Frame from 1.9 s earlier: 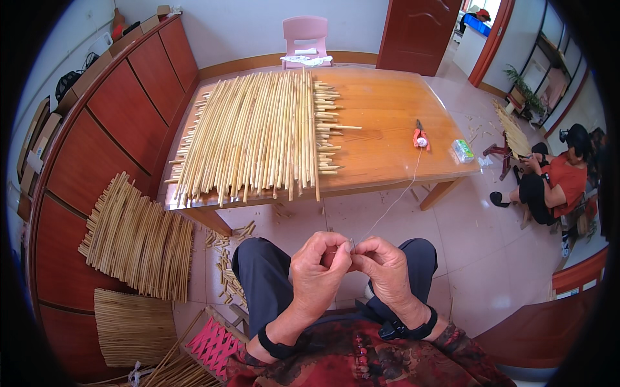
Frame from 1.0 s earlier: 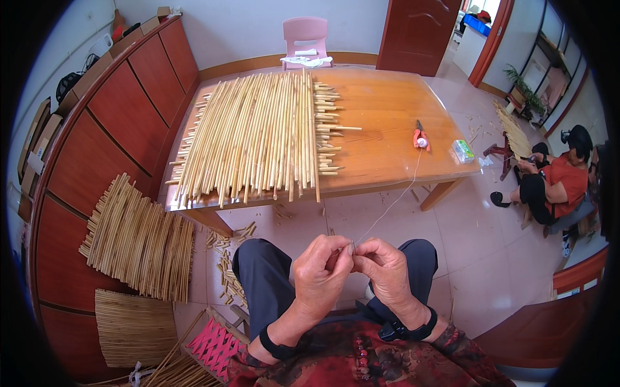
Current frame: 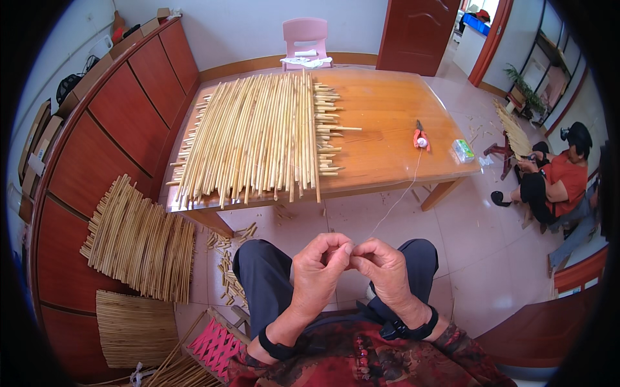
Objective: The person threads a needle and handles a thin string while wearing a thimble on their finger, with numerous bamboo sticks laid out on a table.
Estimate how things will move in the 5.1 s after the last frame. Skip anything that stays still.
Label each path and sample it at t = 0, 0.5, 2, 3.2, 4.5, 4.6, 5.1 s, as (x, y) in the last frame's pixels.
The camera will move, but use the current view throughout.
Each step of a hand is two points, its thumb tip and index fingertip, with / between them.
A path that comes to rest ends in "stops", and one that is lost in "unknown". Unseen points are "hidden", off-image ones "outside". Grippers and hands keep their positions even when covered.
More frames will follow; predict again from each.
thin white string: (392, 207) (391, 205) (394, 203) (428, 245) (441, 239) (441, 236) (438, 228)
left hand: (349, 248)/(348, 245) (349, 251)/(350, 250) (352, 253)/(352, 253) outside outside outside outside/(394, 386)
right hand: (357, 258)/(353, 251) (361, 248)/(359, 242) (382, 229)/(376, 233) (455, 349)/(460, 335) (502, 353)/(498, 348) (503, 353)/(496, 349) (463, 305)/(456, 304)

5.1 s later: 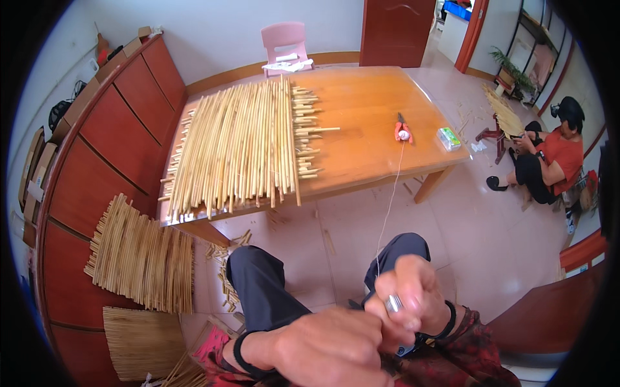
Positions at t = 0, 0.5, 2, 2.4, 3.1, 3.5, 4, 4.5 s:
thin white string: (386, 223) (388, 238) (384, 198) (389, 192) (379, 193) (379, 195) (363, 199) (360, 201)
metal sewing needle: hidden hidden (343, 248) (343, 247) (342, 247) (341, 246) (327, 248) (321, 246)
left hand: outside outside (338, 258)/(342, 251) (343, 252)/(346, 246) (338, 252)/(340, 245) (335, 252)/(336, 247) (319, 255)/(321, 251) (315, 253)/(313, 253)
right hand: (425, 305)/(417, 304) (462, 377)/(451, 371) (353, 243)/(343, 224) (349, 246)/(346, 244) (345, 248)/(336, 239) (377, 222)/(368, 226) (335, 250)/(331, 247) (334, 254)/(330, 249)

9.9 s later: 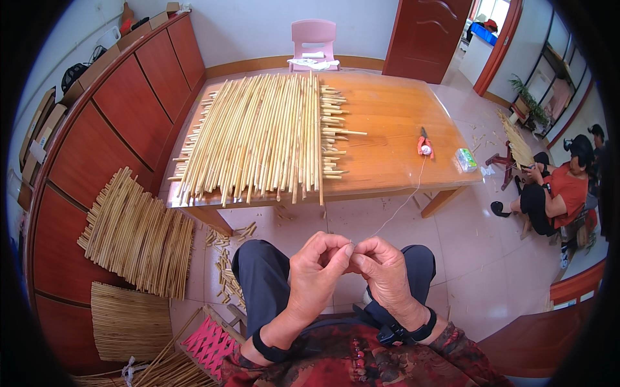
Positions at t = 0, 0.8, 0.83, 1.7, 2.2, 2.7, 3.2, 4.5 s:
metal sewing needle: (352, 249) (354, 259) (354, 259) (354, 248) (358, 251) (367, 261) (374, 261) (370, 264)
left hand: (348, 249)/(347, 248) (349, 252)/(348, 254) (349, 253)/(348, 255) (352, 250)/(352, 250) (350, 254)/(353, 251) (362, 256)/(364, 253) (367, 263)/(370, 260) (369, 268)/(370, 264)
right hand: (356, 258)/(355, 252) (360, 251)/(361, 245) (360, 251)/(362, 246) (360, 261)/(357, 255) (376, 247)/(376, 240) (374, 259)/(378, 244) (381, 255)/(382, 253) (380, 261)/(379, 256)

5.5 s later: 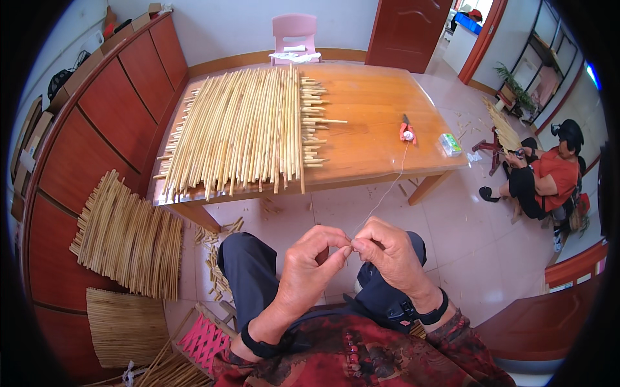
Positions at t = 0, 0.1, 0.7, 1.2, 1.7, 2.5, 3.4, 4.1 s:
metal sewing needle: (350, 249) (348, 251) (350, 248) (349, 243) (351, 244) (348, 242) (344, 243) (335, 227)
left hand: (347, 251)/(348, 247) (346, 249)/(347, 246) (346, 248)/(347, 245) (346, 246)/(346, 240) (348, 244)/(349, 241) (345, 246)/(349, 243) (337, 244)/(339, 239) (324, 231)/(325, 231)
right hand: (357, 244)/(360, 245) (358, 241)/(360, 243) (359, 238)/(359, 247) (358, 241)/(360, 238) (360, 241)/(363, 237) (357, 239)/(362, 241) (351, 247)/(346, 242) (346, 239)/(339, 240)

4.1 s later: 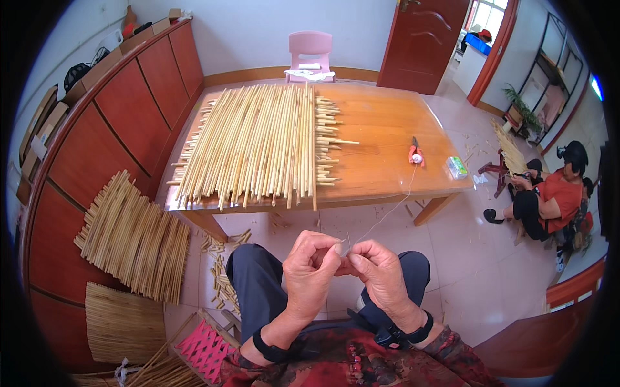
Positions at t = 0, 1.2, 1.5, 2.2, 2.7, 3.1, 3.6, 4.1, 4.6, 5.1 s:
metal sewing needle: (347, 243) (342, 243) (340, 242) (341, 241) (343, 242) (348, 262) (354, 269) (355, 265) (352, 275) (347, 249)
left hand: (336, 247)/(337, 246) (336, 246)/(336, 245) (335, 245)/(335, 244) (336, 245)/(336, 244) (342, 246)/(342, 246) (346, 253)/(348, 253) (356, 260)/(349, 260) (355, 261)/(351, 261) (357, 274)/(354, 273) (343, 257)/(352, 261)
right hand: (356, 255)/(349, 255) (350, 259)/(347, 256) (348, 258)/(344, 256) (347, 258)/(343, 256) (349, 256)/(344, 251) (356, 247)/(354, 243) (372, 236)/(369, 235) (362, 259)/(361, 252) (383, 234)/(388, 231) (379, 253)/(381, 244)

